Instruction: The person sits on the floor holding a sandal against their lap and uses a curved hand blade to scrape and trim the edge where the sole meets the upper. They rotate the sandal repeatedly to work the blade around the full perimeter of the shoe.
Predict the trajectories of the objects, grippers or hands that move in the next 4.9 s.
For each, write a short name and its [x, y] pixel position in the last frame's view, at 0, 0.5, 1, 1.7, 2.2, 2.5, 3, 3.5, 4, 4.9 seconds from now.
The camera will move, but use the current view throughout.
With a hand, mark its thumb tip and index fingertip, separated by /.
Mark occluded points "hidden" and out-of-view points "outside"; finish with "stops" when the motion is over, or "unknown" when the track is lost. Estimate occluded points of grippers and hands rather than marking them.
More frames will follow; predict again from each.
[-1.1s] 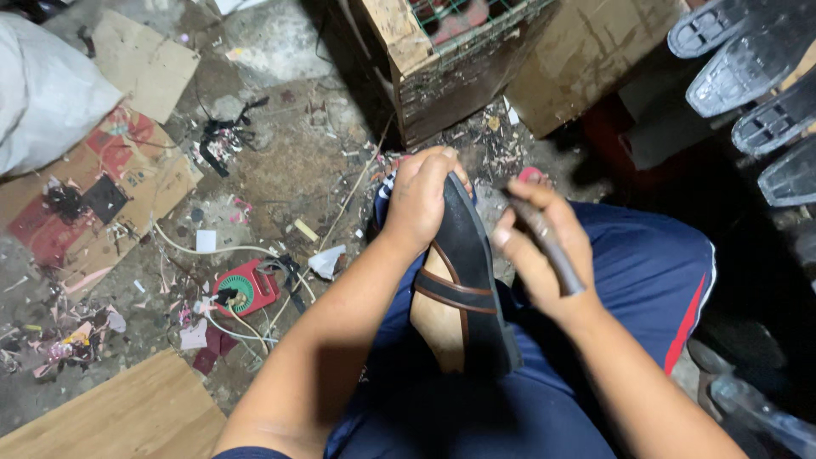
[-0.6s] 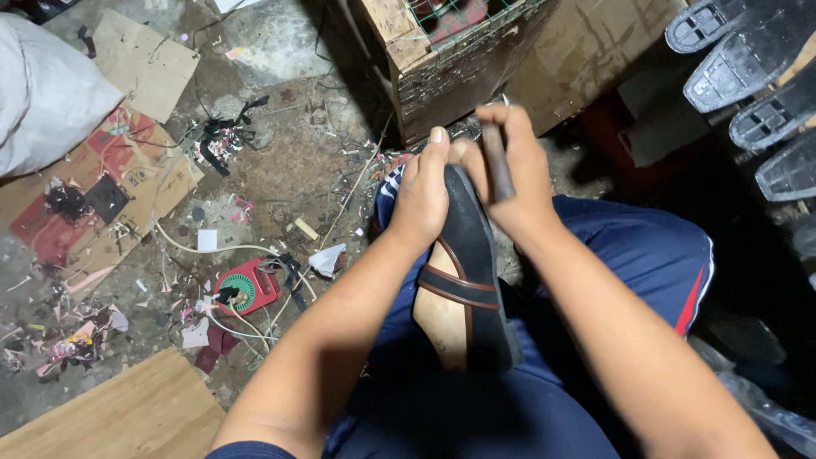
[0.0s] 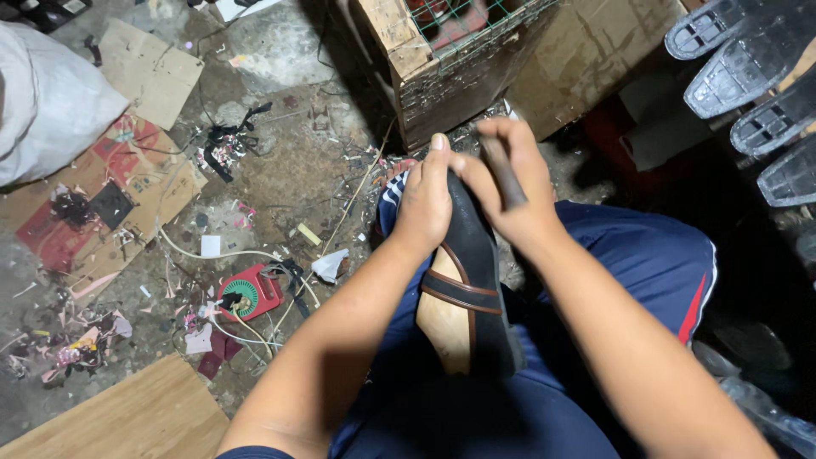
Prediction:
black sandal with brown-trimmed strap: [468, 277] [456, 286] [444, 289] [457, 293] [458, 322] [471, 360] [502, 368] [509, 365] [513, 376] [495, 355]
hammer-like metal hand tool: [502, 173] [528, 293] [548, 330] [485, 175] [561, 365] [562, 354] [593, 382] [603, 423] [609, 340] [580, 402]
left hand: [439, 137]/[467, 165] [421, 148]/[453, 192] [390, 154]/[416, 189] [413, 149]/[448, 180] [431, 168]/[465, 217] [496, 203]/[514, 242] [533, 202]/[542, 248] [529, 208]/[539, 251] [536, 221]/[548, 264] [499, 197]/[518, 246]
right hand: [454, 160]/[484, 123] [488, 287]/[499, 243] [511, 318]/[522, 272] [447, 156]/[477, 124] [514, 356]/[536, 301] [510, 329]/[561, 287] [537, 346]/[589, 314] [545, 367]/[591, 339] [550, 322]/[583, 265] [532, 358]/[561, 323]

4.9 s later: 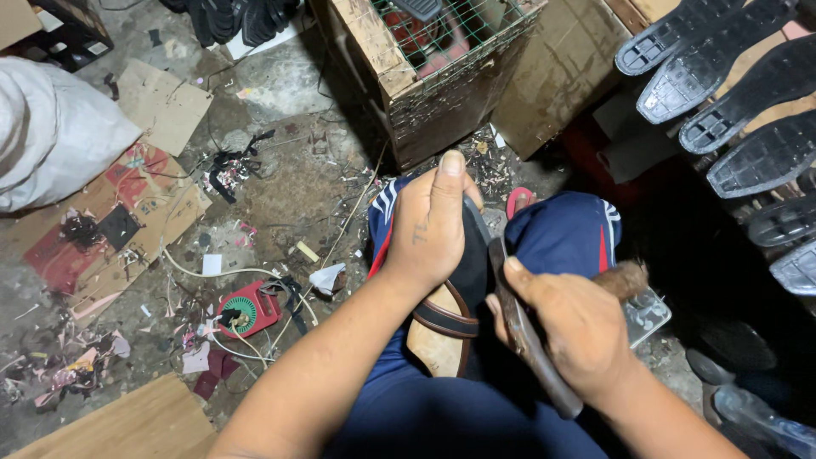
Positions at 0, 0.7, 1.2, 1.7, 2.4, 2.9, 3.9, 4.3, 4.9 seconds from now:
black sandal with brown-trimmed strap: [459, 301] [489, 323] [453, 293] [437, 279] [409, 206] [425, 214] [467, 288] [475, 256] [489, 247]
hammer-like metal hand tool: [530, 331] [590, 268] [571, 266] [528, 250] [488, 136] [485, 117] [654, 293] [734, 329] [747, 307]
left hand: [454, 159]/[478, 209] [529, 189]/[523, 219] [444, 159]/[458, 195] [419, 158]/[436, 188] [404, 112]/[423, 141] [414, 112]/[430, 139] [515, 262]/[482, 196] [520, 291]/[512, 215] [551, 285]/[533, 214]
right hand: [491, 303]/[509, 261] [549, 247]/[589, 201] [551, 284]/[571, 270] [486, 254]/[495, 261] [446, 157]/[461, 162] [439, 138]/[456, 141] [596, 293]/[597, 289] [660, 345]/[668, 336] [689, 351]/[761, 233]

